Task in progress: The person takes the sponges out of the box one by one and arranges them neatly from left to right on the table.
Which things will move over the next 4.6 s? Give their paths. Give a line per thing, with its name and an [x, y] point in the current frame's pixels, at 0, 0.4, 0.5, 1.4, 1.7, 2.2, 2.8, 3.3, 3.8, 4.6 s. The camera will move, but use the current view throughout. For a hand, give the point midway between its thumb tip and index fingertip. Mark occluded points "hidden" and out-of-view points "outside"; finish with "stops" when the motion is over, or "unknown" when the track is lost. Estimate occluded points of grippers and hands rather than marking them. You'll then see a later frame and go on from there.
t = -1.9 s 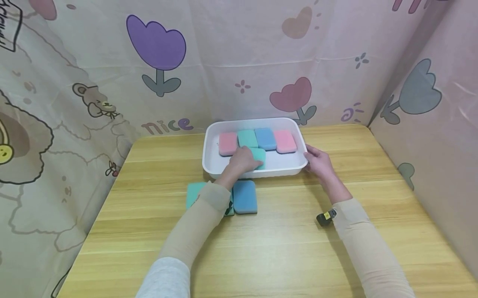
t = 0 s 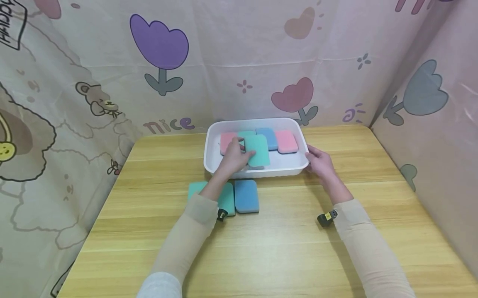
green sponge: [257, 151] [259, 150] [260, 150] [271, 170] [273, 180] [276, 190] [275, 194] [275, 194] [272, 194] [267, 198]
left hand: [244, 144] [245, 144] [246, 144] [260, 161] [264, 169] [266, 180] [267, 182] [267, 183] [263, 183] [261, 186]

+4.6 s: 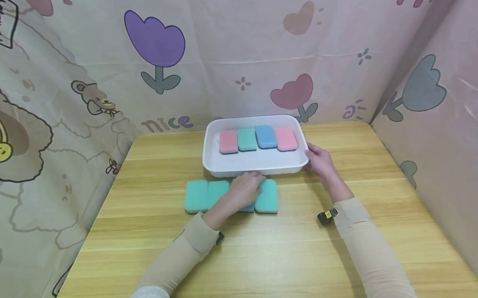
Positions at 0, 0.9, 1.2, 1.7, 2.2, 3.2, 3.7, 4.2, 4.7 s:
left hand: [260, 184] [257, 181] [249, 160] [229, 127] [223, 129] [226, 141] [225, 138] [219, 139] [218, 135]

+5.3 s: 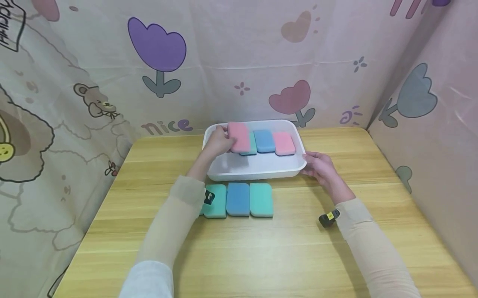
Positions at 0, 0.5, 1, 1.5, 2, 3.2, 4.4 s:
pink sponge: [239, 137] [251, 143] [262, 154] [274, 165] [283, 180] [290, 196] [286, 197]
left hand: [225, 133] [237, 140] [248, 151] [260, 161] [272, 171] [283, 188] [279, 190]

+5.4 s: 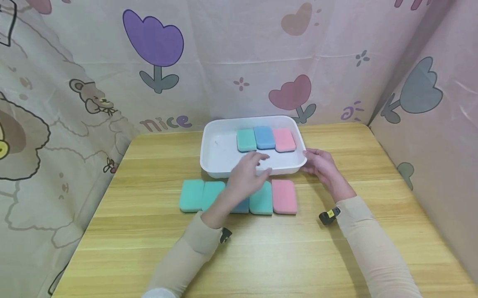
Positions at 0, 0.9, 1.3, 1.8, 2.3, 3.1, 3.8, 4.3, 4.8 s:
left hand: [266, 164] [193, 141] [193, 150] [195, 154] stops
right hand: [301, 151] [301, 151] [302, 149] [304, 138] [283, 120] [242, 130] [239, 139] [238, 138] [243, 137]

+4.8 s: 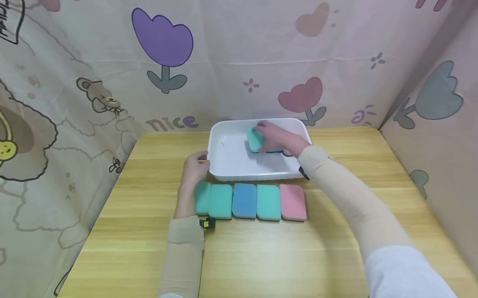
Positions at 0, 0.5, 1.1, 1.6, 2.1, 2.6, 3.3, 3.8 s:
green sponge: [257, 139] [268, 136] [288, 139] [307, 149] [323, 164] [328, 183] [323, 200] [319, 202]
right hand: [250, 140] [262, 138] [281, 143] [300, 154] [317, 171] [322, 187] [318, 202] [313, 205]

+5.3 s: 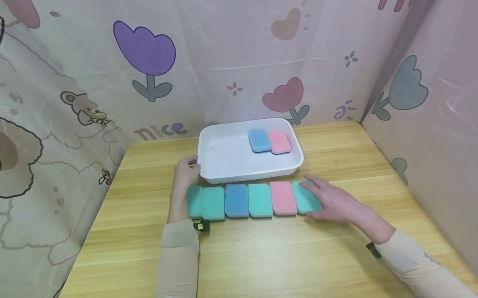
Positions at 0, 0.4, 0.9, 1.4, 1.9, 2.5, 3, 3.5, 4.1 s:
right hand: [300, 200] [289, 186] [273, 169] [259, 154] [246, 145] [243, 136] [249, 140] [252, 143] [246, 143]

